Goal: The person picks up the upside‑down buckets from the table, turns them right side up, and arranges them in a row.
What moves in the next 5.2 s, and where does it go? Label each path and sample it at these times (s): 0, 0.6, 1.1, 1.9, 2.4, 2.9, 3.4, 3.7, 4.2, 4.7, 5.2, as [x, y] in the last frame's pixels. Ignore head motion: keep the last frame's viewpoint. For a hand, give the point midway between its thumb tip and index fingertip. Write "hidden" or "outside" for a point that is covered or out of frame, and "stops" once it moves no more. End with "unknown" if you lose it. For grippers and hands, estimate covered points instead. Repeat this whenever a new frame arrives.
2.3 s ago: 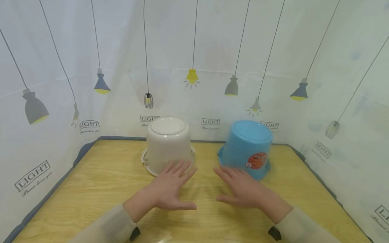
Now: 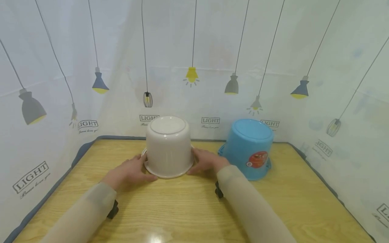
cream plastic bucket: [168, 146] [168, 147] [167, 144] [166, 141] [166, 139] [167, 134] [167, 130] [167, 127] [168, 129] [168, 131] [168, 136]
left hand: [156, 162] [156, 161] [152, 159] [151, 156] [149, 154] [147, 150] [145, 148] [144, 145] [144, 143] [143, 139] [143, 137]
right hand: [187, 156] [187, 157] [188, 155] [189, 152] [189, 151] [192, 149] [193, 147] [195, 145] [198, 141] [197, 138] [198, 136]

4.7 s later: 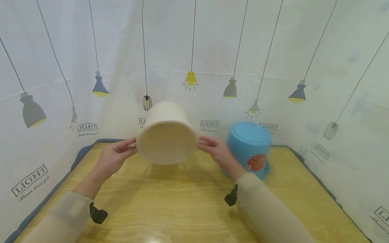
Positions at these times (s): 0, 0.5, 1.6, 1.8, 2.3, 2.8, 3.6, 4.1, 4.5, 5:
cream plastic bucket: [167, 134] [167, 138] [168, 139] [168, 138] [169, 137] [168, 140] stops
left hand: [142, 142] [142, 139] [143, 137] [143, 135] [143, 130] [143, 127] [145, 127] [145, 127] [140, 128] [142, 135]
right hand: [196, 140] [197, 138] [198, 136] [198, 134] [199, 130] [197, 127] [195, 125] [195, 124] [200, 125] [203, 137]

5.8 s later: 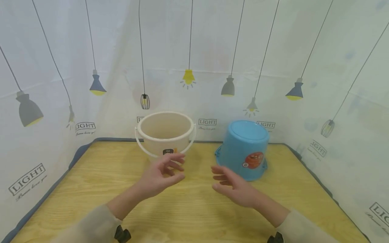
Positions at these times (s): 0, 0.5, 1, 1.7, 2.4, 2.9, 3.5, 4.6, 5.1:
blue plastic bucket: [244, 150] [244, 150] [244, 150] [243, 151] [242, 150] [242, 151] [243, 145] [240, 135] [241, 136]
left hand: [187, 164] [210, 172] [217, 163] [218, 159] [220, 161] [218, 160] [220, 155] [214, 146] [215, 145]
right hand: [212, 172] [236, 181] [261, 174] [257, 170] [251, 167] [253, 168] [258, 163] [260, 158] [263, 156]

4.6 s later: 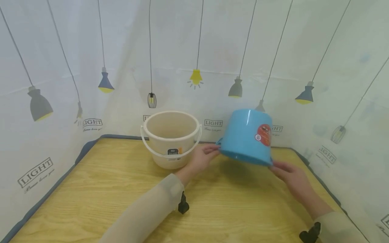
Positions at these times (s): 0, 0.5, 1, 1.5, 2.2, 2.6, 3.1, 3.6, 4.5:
blue plastic bucket: [247, 137] [248, 139] [251, 140] [250, 149] [251, 151] [251, 150] [250, 149] [249, 149] [244, 147]
left hand: [220, 148] [220, 147] [223, 145] [222, 146] [221, 145] [221, 141] [219, 137] [220, 135] [216, 129]
right hand: [266, 162] [270, 160] [274, 156] [275, 154] [277, 154] [276, 152] [275, 147] [274, 143] [266, 136]

